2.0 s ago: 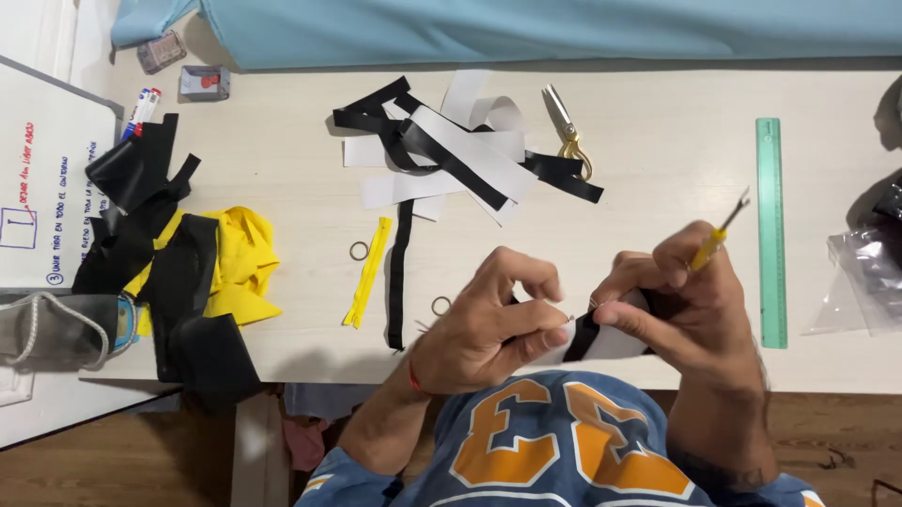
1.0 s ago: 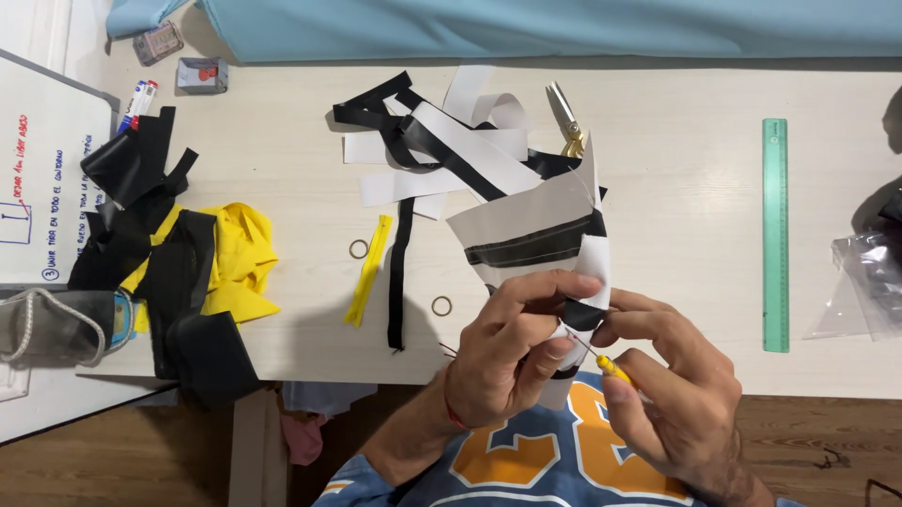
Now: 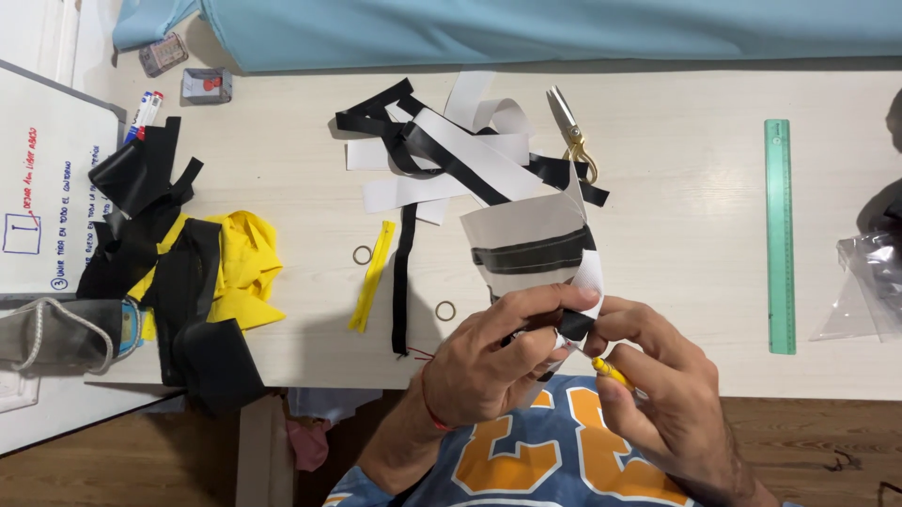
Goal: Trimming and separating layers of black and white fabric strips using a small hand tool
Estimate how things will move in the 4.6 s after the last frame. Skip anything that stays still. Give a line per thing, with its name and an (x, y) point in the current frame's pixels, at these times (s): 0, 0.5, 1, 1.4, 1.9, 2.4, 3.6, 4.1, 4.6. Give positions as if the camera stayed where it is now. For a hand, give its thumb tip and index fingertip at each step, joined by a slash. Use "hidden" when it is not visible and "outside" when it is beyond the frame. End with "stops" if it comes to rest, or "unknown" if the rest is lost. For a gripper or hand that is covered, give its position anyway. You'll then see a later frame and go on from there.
yellow-handled seam ripper: (606, 369) (593, 360) (711, 303) (703, 269) (649, 351) (605, 368) (597, 373) (618, 385) (608, 378)
white fabric piece with sewn black stripes: (571, 313) (571, 315) (580, 333) (576, 356) (573, 321) (566, 316) (575, 326) (563, 337) (566, 336)
left hand: (554, 343)/(556, 346) (556, 343)/(555, 350) (558, 348)/(562, 354) (547, 342)/(550, 343) (530, 338)/(541, 342) (536, 357)/(540, 358) (548, 377)/(517, 382) (535, 381)/(513, 381) (536, 385)/(512, 382)
right hand: (604, 375)/(620, 391) (599, 366)/(591, 370) (624, 364)/(659, 326) (593, 318)/(664, 302) (657, 361)/(649, 355) (610, 371)/(619, 388) (600, 378)/(603, 394) (613, 388)/(600, 403) (608, 379)/(600, 405)

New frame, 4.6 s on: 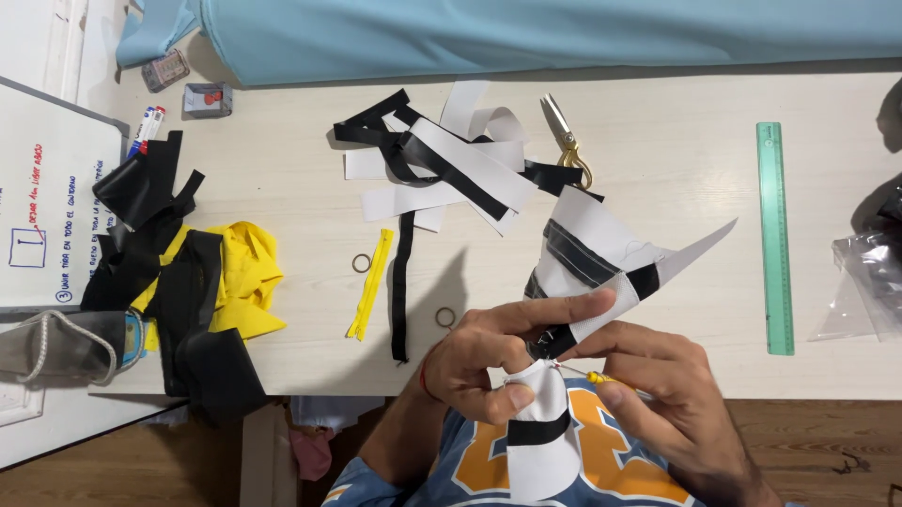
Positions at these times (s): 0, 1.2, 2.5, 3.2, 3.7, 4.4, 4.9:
yellow-handled seam ripper: (600, 379) (588, 368) (762, 328) (678, 275) (871, 251) (833, 385) (771, 376)
white fabric piece with sewn black stripes: (558, 338) (551, 333) (548, 329) (571, 320) (669, 334) (819, 342) (740, 328)
left hand: (529, 386)/(507, 384) (506, 367)/(497, 368) (505, 355)/(498, 354) (548, 343)/(523, 342) (644, 367)/(646, 365) (814, 395)/(763, 401) (746, 375)/(709, 380)
right hand: (599, 380)/(594, 406) (583, 373)/(586, 384) (689, 380)/(720, 341) (595, 318)/(638, 304) (848, 289)/(808, 260) (855, 392)/(818, 403) (786, 380)/(746, 385)

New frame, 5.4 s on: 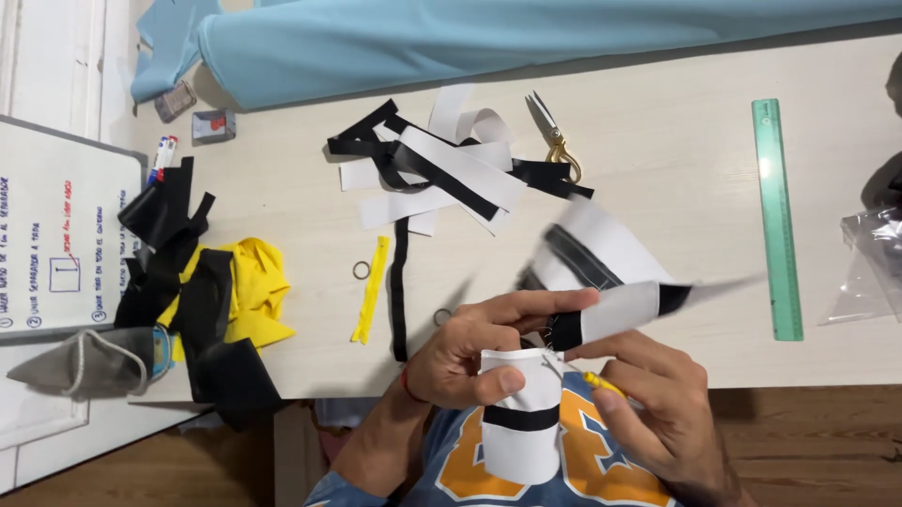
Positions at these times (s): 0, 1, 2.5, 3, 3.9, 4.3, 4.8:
yellow-handled seam ripper: (598, 382) (588, 387) (654, 269) (684, 239) (574, 389) (574, 387) (563, 377)
white fabric piece with sewn black stripes: (564, 328) (545, 327) (549, 306) (563, 307) (535, 348) (539, 347) (545, 351)
left hand: (522, 369)/(521, 382) (490, 378)/(468, 381) (494, 307)/(478, 313) (541, 335)/(522, 325) (518, 394)/(497, 383) (524, 393)/(503, 383) (534, 402)/(505, 395)
right hand: (600, 386)/(600, 405) (584, 392)/(606, 422) (553, 332)/(623, 293) (591, 287)/(653, 266) (579, 393)/(586, 402) (577, 393)/(588, 398) (568, 385)/(571, 389)

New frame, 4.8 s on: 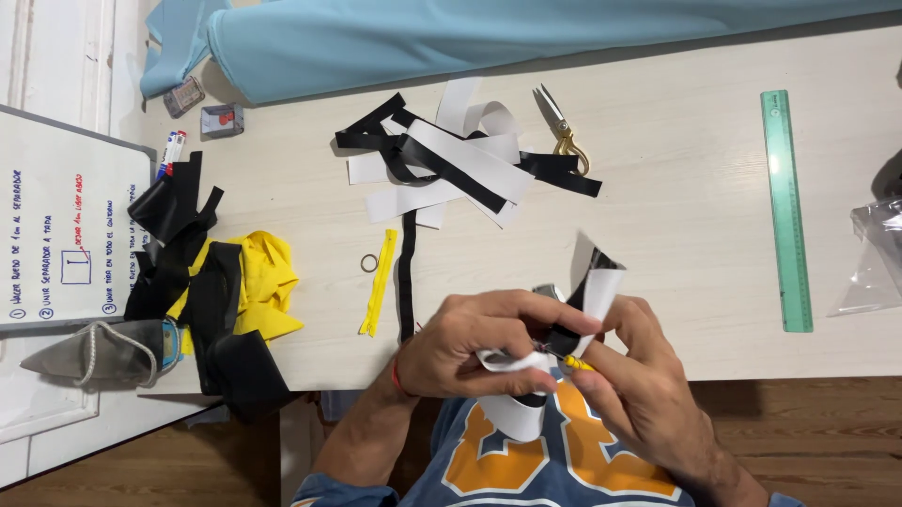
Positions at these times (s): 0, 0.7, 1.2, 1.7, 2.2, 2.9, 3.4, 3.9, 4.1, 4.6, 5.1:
yellow-handled seam ripper: (576, 363) (581, 368) (593, 358) (688, 247) (721, 225) (590, 363) (585, 352) (586, 354) (582, 351) (576, 348) (583, 355)
white fabric piece with sewn black stripes: (560, 337) (554, 327) (558, 331) (554, 293) (577, 307) (539, 292) (538, 297) (542, 305) (543, 304) (548, 307) (540, 309)
left hand: (550, 385)/(521, 378) (533, 371)/(498, 361) (535, 384)/(517, 374) (522, 314)/(499, 303) (522, 321)/(533, 313) (523, 344)/(500, 351) (527, 361)/(514, 362) (527, 359)/(507, 362) (526, 356)/(509, 361) (537, 363)/(511, 369) (524, 357)/(501, 362)
right hand: (583, 370)/(584, 376) (589, 374)/(599, 390) (607, 368)/(588, 387) (578, 313)/(656, 275) (621, 292)/(687, 264) (587, 362)/(606, 374) (593, 349)/(611, 389) (596, 349)/(588, 376) (592, 353)/(581, 370) (586, 351)/(574, 369) (592, 352)/(592, 386)

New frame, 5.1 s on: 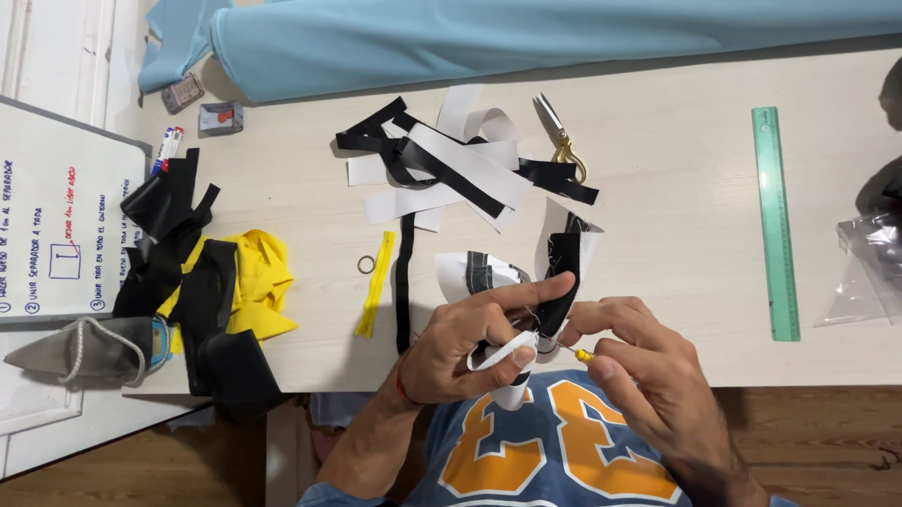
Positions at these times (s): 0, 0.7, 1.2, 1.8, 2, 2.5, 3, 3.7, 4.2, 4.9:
yellow-handled seam ripper: (585, 356) (577, 349) (580, 360) (573, 358) (563, 355) (687, 254) (723, 241) (690, 302) (591, 358) (685, 267)
white fabric piece with sewn black stripes: (544, 310) (548, 304) (544, 311) (545, 309) (549, 306) (557, 314) (582, 308) (551, 288) (543, 292) (553, 317)
left hand: (529, 356)/(506, 361) (537, 371)/(521, 377) (519, 363)/(500, 369) (533, 377)/(505, 375) (537, 386)/(502, 384) (524, 328)/(508, 321) (531, 311)/(550, 297) (525, 333)/(511, 341) (529, 351)/(520, 350) (531, 349)/(510, 358)
right hand: (595, 353)/(593, 387) (590, 350)/(594, 378) (588, 361)/(589, 391) (581, 362)/(592, 387) (572, 363)/(590, 382) (584, 318)/(659, 284) (614, 305)/(686, 283) (705, 297)/(671, 325) (596, 358)/(597, 371) (652, 330)/(643, 285)

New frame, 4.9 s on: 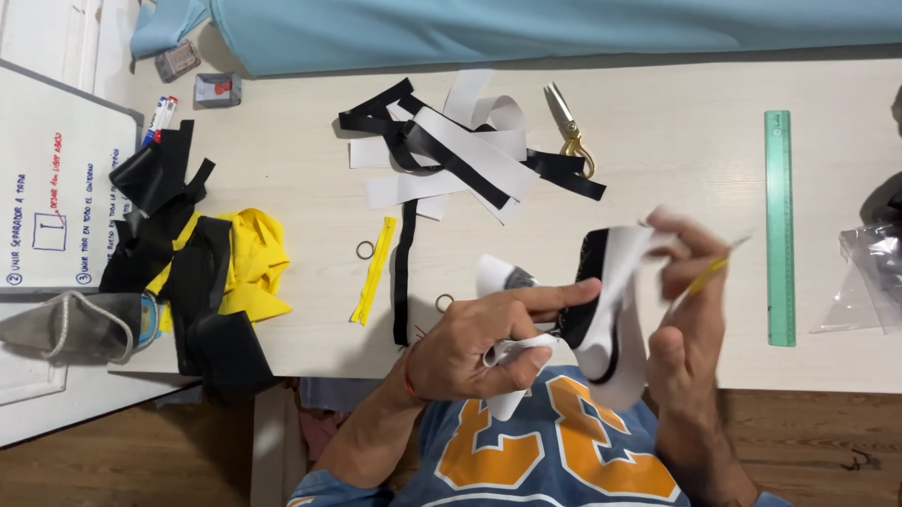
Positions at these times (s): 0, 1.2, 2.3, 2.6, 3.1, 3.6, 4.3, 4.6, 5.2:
yellow-handled seam ripper: (709, 273) (587, 349) (654, 321) (730, 223) (726, 200) (599, 355) (597, 349) (582, 346) (734, 217)
white fabric piece with sewn black stripes: (569, 318) (559, 298) (570, 311) (594, 321) (575, 308) (564, 300) (561, 297) (570, 310) (595, 316)
left hand: (547, 350)/(524, 358) (528, 334)/(511, 339) (530, 353)/(505, 359) (551, 363)/(526, 359) (529, 356)/(500, 356) (524, 347)/(500, 347) (523, 345)/(500, 346) (535, 359)/(511, 359) (531, 353)/(503, 358)
right hand: (674, 337)/(660, 289) (593, 351)/(611, 379) (659, 348)/(635, 356) (656, 321)/(694, 262) (648, 235)/(681, 205) (592, 354)/(625, 388) (595, 346)/(625, 374) (577, 349)/(606, 369) (625, 290)/(696, 259)

